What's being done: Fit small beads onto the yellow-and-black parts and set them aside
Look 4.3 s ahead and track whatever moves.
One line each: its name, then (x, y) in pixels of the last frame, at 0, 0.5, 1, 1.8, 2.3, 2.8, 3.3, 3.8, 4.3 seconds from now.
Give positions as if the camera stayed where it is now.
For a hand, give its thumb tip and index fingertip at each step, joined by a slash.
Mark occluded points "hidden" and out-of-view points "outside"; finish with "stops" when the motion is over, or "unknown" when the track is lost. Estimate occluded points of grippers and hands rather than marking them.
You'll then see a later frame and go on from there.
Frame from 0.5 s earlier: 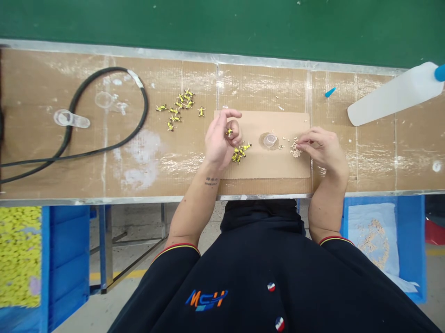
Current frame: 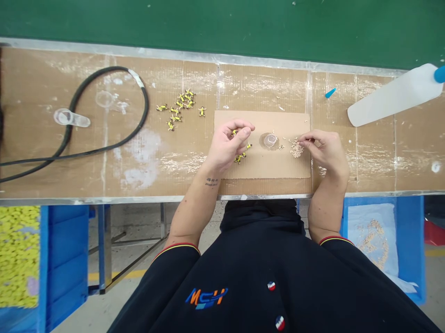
yellow-and-black toy part: (234, 133) (252, 155) (258, 157) (241, 136) (250, 133) (268, 145) (278, 151) stops
small beige bead: (299, 142) (293, 144) (279, 157) (276, 140) (275, 141) (287, 143) (281, 148) hidden hidden
left hand: (254, 127)/(250, 133) (275, 150)/(274, 154) (282, 157)/(276, 163) (248, 122)/(242, 132) (252, 126)/(252, 128) (271, 139)/(270, 139) (280, 150)/(279, 148) stops
right hand: (301, 142)/(298, 145) (293, 147)/(293, 150) (280, 159)/(279, 156) (278, 142)/(277, 146) (277, 142)/(276, 146) (286, 144)/(287, 146) (280, 149)/(281, 152) stops

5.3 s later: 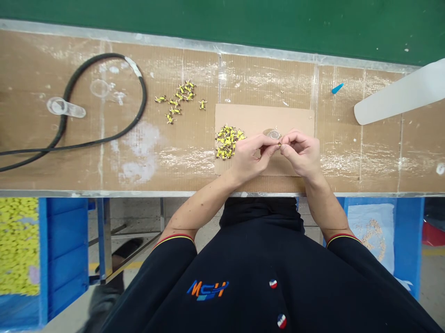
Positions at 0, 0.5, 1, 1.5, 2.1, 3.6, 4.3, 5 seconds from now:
yellow-and-black toy part: (280, 144) (279, 146) (280, 149) (252, 122) (180, 114) stops
yellow-and-black toy part: hidden hidden hidden hidden hidden (231, 129) (258, 146) (264, 155)
small beige bead: hidden hidden hidden hidden hidden hidden (291, 149) (281, 152)
left hand: (278, 147)/(278, 148) (279, 145)/(279, 145) (278, 150)/(279, 148) (249, 119)/(245, 124) (237, 137)/(238, 129) (228, 112)/(235, 116) (276, 147)/(280, 145) (278, 150)/(278, 155)
right hand: (278, 146)/(281, 150) (282, 151)/(283, 145) (278, 155)/(284, 152) (287, 145)/(289, 145) (298, 139)/(298, 136) (294, 146)/(294, 154) (290, 152)/(303, 149) (279, 155)/(302, 149)

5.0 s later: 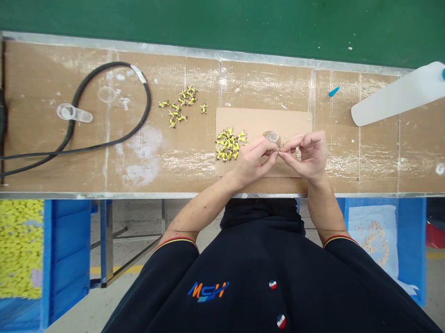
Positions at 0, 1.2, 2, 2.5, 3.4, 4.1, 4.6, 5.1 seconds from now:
yellow-and-black toy part: (263, 156) (243, 136) (255, 128) (270, 143) (269, 143) (275, 146) stops
small beige bead: (280, 153) (277, 141) (277, 141) (290, 143) (287, 146) (282, 148) stops
left hand: (277, 151)/(277, 156) (244, 136)/(244, 120) (256, 132)/(251, 116) (275, 148)/(266, 140) (275, 149)/(273, 138) (277, 154)/(276, 141) (276, 152)/(268, 146) (278, 152)/(270, 146)
right hand: (278, 156)/(300, 150) (279, 142)/(294, 137) (278, 142)/(293, 138) (292, 147)/(309, 135) (286, 151)/(307, 139) (281, 154)/(302, 142) (281, 156)/(301, 142) (282, 152)/(301, 142)

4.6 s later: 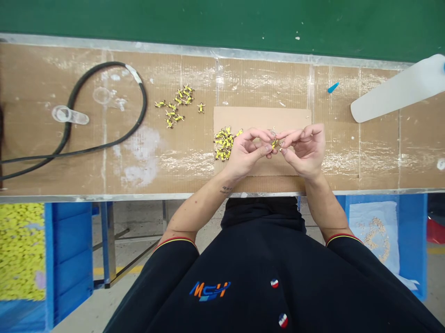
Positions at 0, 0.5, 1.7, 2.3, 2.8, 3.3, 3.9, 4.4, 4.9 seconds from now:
yellow-and-black toy part: (275, 144) (276, 145) (276, 146) (277, 148) (275, 149) (275, 149) (276, 150) (276, 149) (231, 129)
left hand: (275, 150)/(267, 145) (277, 151)/(269, 145) (279, 150)/(271, 148) (275, 150)/(276, 148) (275, 150)/(274, 146) (274, 150)/(277, 138) (273, 154)/(277, 150) (274, 152)/(275, 151) (188, 115)/(184, 111)
right hand: (280, 154)/(300, 140) (281, 150)/(300, 140) (278, 148)/(295, 139) (276, 149)/(293, 137) (276, 148)/(293, 139) (277, 153)/(288, 140) (275, 158)/(282, 157) (273, 157)/(280, 158) (311, 140)/(303, 141)

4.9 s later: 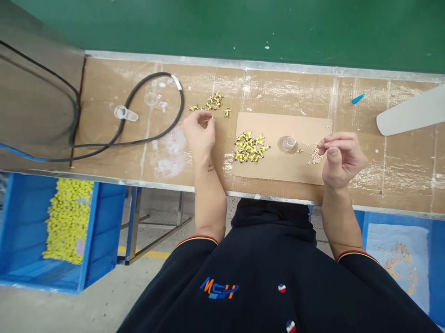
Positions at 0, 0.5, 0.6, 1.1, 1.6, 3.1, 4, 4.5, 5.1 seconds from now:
yellow-and-black toy part: (253, 133) (218, 116) stops
yellow-and-black toy part: hidden hidden hidden hidden hidden (239, 141) (281, 154) hidden hidden
small beige bead: hidden hidden hidden hidden hidden (319, 145) (299, 157) (294, 158) (296, 150)
left hand: (215, 118)/(213, 115) (244, 138)/(245, 131) (252, 153)/(253, 134) (244, 157)/(248, 136) (246, 154)/(241, 141) (243, 147)/(232, 146) (294, 157)/(279, 157) (293, 157)/(291, 162) (287, 150)/(292, 150)
right hand: (332, 149)/(323, 149) (325, 140)/(324, 145) (318, 147)/(317, 149) (307, 164)/(306, 166) (311, 158)/(312, 165) (321, 145)/(319, 148) (299, 161)/(314, 149) (294, 160)/(308, 151) (298, 151)/(295, 155)

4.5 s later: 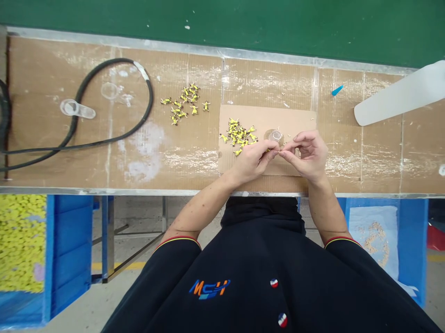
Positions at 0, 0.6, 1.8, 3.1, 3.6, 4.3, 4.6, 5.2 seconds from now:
yellow-and-black toy part: hidden hidden (249, 130) (274, 148) (278, 149) stops
small beige bead: (280, 152) (281, 144) (280, 139) (290, 147) (283, 150) hidden hidden hidden
left hand: (278, 151)/(277, 156) (272, 145)/(276, 144) (255, 132)/(252, 128) (278, 154)/(267, 151) (281, 156)/(275, 147) (281, 157)/(273, 150) (282, 157)/(276, 152) (278, 152)/(281, 148)
right hand: (280, 154)/(293, 144) (283, 144)/(280, 149) (282, 139)/(282, 146) (292, 148)/(292, 152) (284, 150)/(283, 154) (280, 151)/(280, 154) stops

